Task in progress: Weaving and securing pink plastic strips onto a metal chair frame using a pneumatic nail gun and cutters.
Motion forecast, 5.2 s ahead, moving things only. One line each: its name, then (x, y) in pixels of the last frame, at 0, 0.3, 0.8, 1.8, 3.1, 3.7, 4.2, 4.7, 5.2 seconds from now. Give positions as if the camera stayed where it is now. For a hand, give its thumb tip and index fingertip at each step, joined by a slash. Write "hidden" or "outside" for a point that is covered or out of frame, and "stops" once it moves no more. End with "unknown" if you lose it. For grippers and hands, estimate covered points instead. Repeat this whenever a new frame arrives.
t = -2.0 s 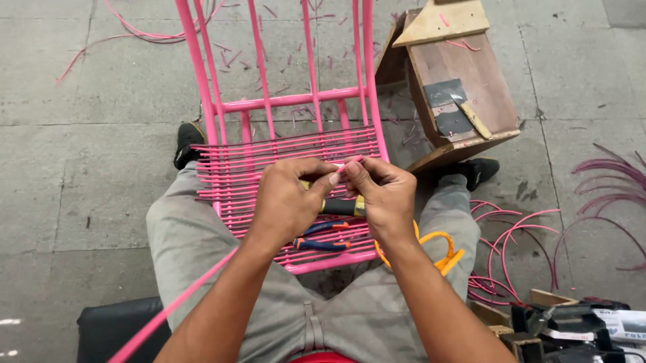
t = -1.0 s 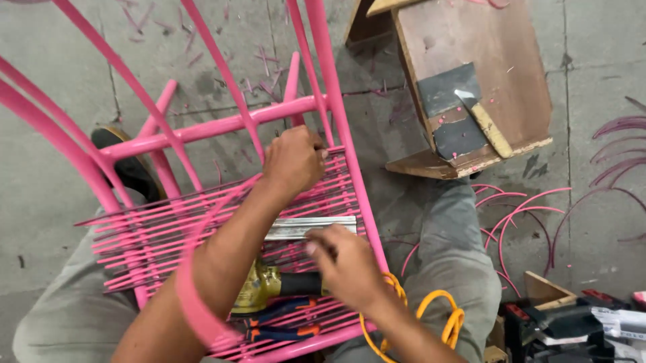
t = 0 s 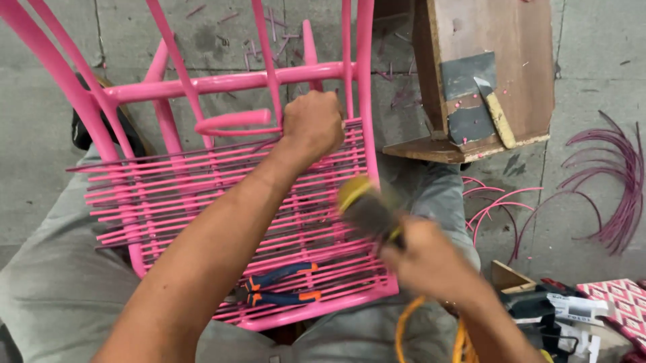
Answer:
yellow pneumatic nail gun: (371, 212) (411, 151) (398, 144) (398, 145) (399, 143) (433, 172) (433, 161) (365, 192) (333, 227)
pink plastic strip with thin purple strand: (200, 128) (204, 118) (211, 103) (211, 93) (202, 77) (192, 83) (190, 66) (185, 66) (148, 118)
left hand: (333, 123)/(334, 123) (332, 122)/(330, 114) (332, 120)/(331, 113) (332, 123)/(332, 113) (332, 118)/(332, 110) (328, 123)/(325, 116) (329, 123)/(328, 115) (328, 124)/(326, 114) (350, 131)/(347, 127)
right hand: (384, 257)/(379, 220) (387, 175)/(384, 167) (379, 168)/(374, 159) (377, 169)/(373, 159) (379, 165)/(374, 158) (418, 183)/(416, 179) (409, 172)/(412, 168) (372, 218)/(371, 150) (336, 263)/(320, 218)

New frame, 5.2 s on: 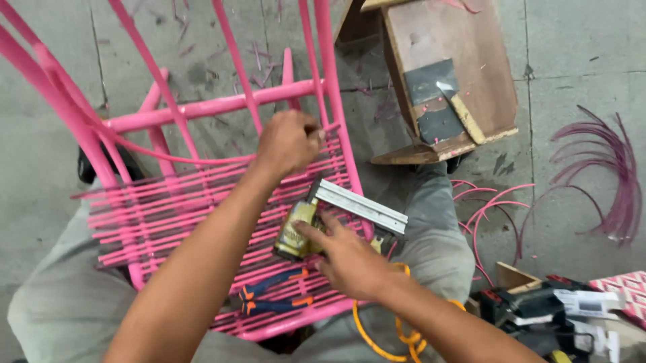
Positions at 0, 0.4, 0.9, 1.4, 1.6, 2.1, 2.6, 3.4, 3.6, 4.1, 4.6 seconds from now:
yellow pneumatic nail gun: (318, 227) (309, 248) stops
pink plastic strip with thin purple strand: (131, 144) (184, 128) (266, 282) outside outside (190, 354) (191, 278) (177, 182) (180, 197) (194, 223) (267, 220)
knife with wooden handle: (463, 114) (463, 114) (463, 114) (463, 114) (463, 114) (463, 114) (463, 114) (463, 114) (463, 114) (463, 114) (439, 104)
left hand: (320, 134)/(318, 130) (350, 149)/(348, 145) outside outside outside outside (334, 176)/(331, 168) (302, 134)/(298, 132) (304, 133)/(301, 128) (306, 133)/(302, 129) (380, 137)/(371, 132)
right hand: (322, 260)/(301, 219) (360, 145)/(356, 144) (353, 215)/(340, 211) (337, 270)/(329, 244) (336, 300)/(332, 270) (355, 243)/(349, 225) (343, 154)/(339, 148) (321, 128)/(325, 119) (320, 124)/(323, 119) (408, 113)/(406, 108) (442, 119)/(455, 108)

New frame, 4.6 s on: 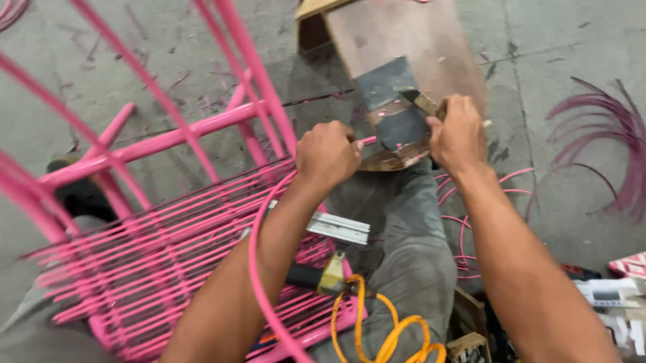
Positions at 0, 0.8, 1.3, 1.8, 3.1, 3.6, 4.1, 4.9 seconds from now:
pink plastic strip with thin purple strand: (253, 237) (231, 155) (261, 164) (271, 175) (187, 260) (190, 255) (163, 275) (201, 250)
knife with wooden handle: (426, 104) (398, 152) (399, 152) (396, 152) (435, 120) (442, 118) stops
left hand: (361, 145)/(354, 141) (378, 131)/(367, 126) (374, 133)/(360, 124) (366, 132)/(358, 124) (279, 154)/(270, 151) (291, 142)/(282, 142) (279, 152)/(281, 144) (288, 142)/(278, 137)
right hand: (430, 120)/(443, 106) (410, 166)/(402, 139) (409, 161)/(404, 135) (412, 159)/(401, 129) (435, 129)/(446, 102) (322, 140)/(319, 131) (297, 141)/(304, 135) (297, 138)/(296, 137)

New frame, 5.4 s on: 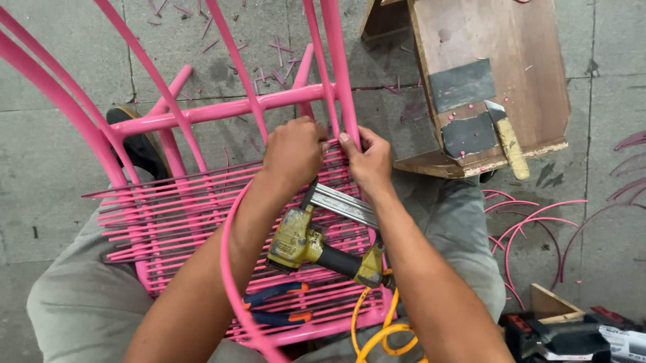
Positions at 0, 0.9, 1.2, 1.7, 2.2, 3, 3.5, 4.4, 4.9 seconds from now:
yellow pneumatic nail gun: (315, 249) (315, 249) (315, 249) (316, 245) (393, 197) (370, 162) (369, 161) (365, 160) (428, 190)
pink plastic strip with thin purple strand: (224, 240) (200, 226) (208, 219) (225, 200) (244, 183) (249, 173) (246, 173) (246, 167) (232, 185)
left hand: (331, 148)/(325, 141) (333, 143)/(328, 139) (333, 140)/(331, 135) (330, 142)/(326, 136) (322, 146)/(322, 135) (325, 143)/(323, 128) (322, 142)/(321, 125) (327, 136)/(323, 121) (328, 138)/(323, 130)
right hand: (341, 136)/(343, 129) (349, 136)/(352, 126) (360, 157)/(374, 135) (319, 282)/(331, 208) (406, 191)/(384, 212) (397, 145)/(369, 172) (392, 146)/(366, 171) (388, 145)/(368, 190) (481, 178)/(417, 209)

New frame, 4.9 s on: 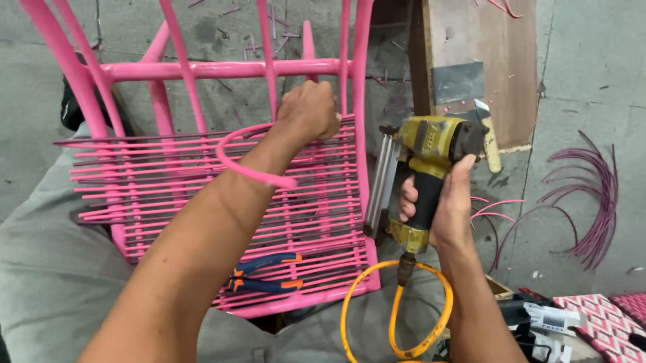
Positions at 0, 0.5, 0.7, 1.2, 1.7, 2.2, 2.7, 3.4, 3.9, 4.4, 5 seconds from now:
yellow pneumatic nail gun: (429, 166) (425, 168) (427, 171) (405, 162) (387, 138) (387, 140) (383, 136) (383, 133) (379, 129) (393, 127) (400, 123)
pink plastic strip with thin purple strand: (221, 149) (227, 146) (200, 168) (207, 170) (235, 122) (245, 120) (249, 117) (253, 107) (254, 103) (241, 106) (219, 108)
left hand: (328, 115)/(322, 108) (322, 116)/(321, 109) (307, 111)/(300, 105) (308, 114)/(306, 108) (315, 104)/(315, 101) stops
right hand: (476, 158)/(413, 185) (470, 166)/(409, 197) (476, 170)/(413, 197) (446, 154)/(393, 188) (429, 126)/(376, 158) (426, 126)/(380, 166) (421, 121)/(375, 154) (422, 121)/(375, 153) (416, 118)/(374, 151) (436, 112)/(377, 140) (443, 109)/(387, 139)

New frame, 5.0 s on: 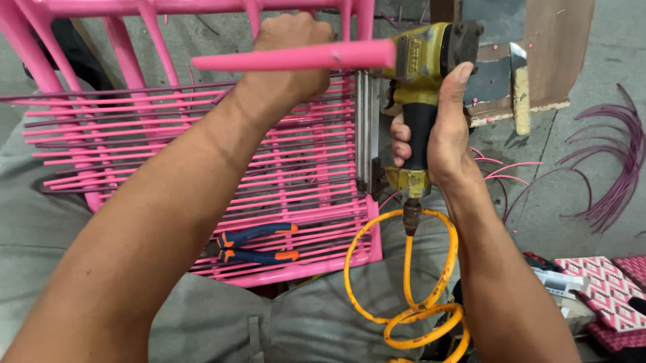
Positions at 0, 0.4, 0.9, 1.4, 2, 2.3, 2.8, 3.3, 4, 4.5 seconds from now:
yellow pneumatic nail gun: (419, 89) (426, 93) (509, 154) (459, 149) (440, 162) (419, 162) (319, 116) (281, 96) (276, 96) (282, 99)
pink plastic strip with thin purple strand: (197, 64) (209, 65) (147, 84) (165, 87) (57, 95) (68, 107) (129, 85) (145, 81) (155, 80) (155, 79)
left hand: (316, 59)/(314, 55) (319, 62)/(311, 57) (322, 69)/(317, 64) (324, 69)/(316, 63) (240, 77)/(232, 70) (246, 77)/(241, 74) (238, 69)/(238, 64) (238, 63)/(239, 61) (242, 65)/(240, 61) (239, 57)/(241, 58)
right hand: (477, 72)/(400, 108) (479, 76)/(395, 92) (595, 162)/(484, 159) (528, 157)/(438, 174) (487, 164)/(419, 192) (466, 163)/(401, 194) (353, 105)/(313, 140) (307, 82)/(278, 119) (300, 81)/(278, 125) (310, 81)/(284, 130)

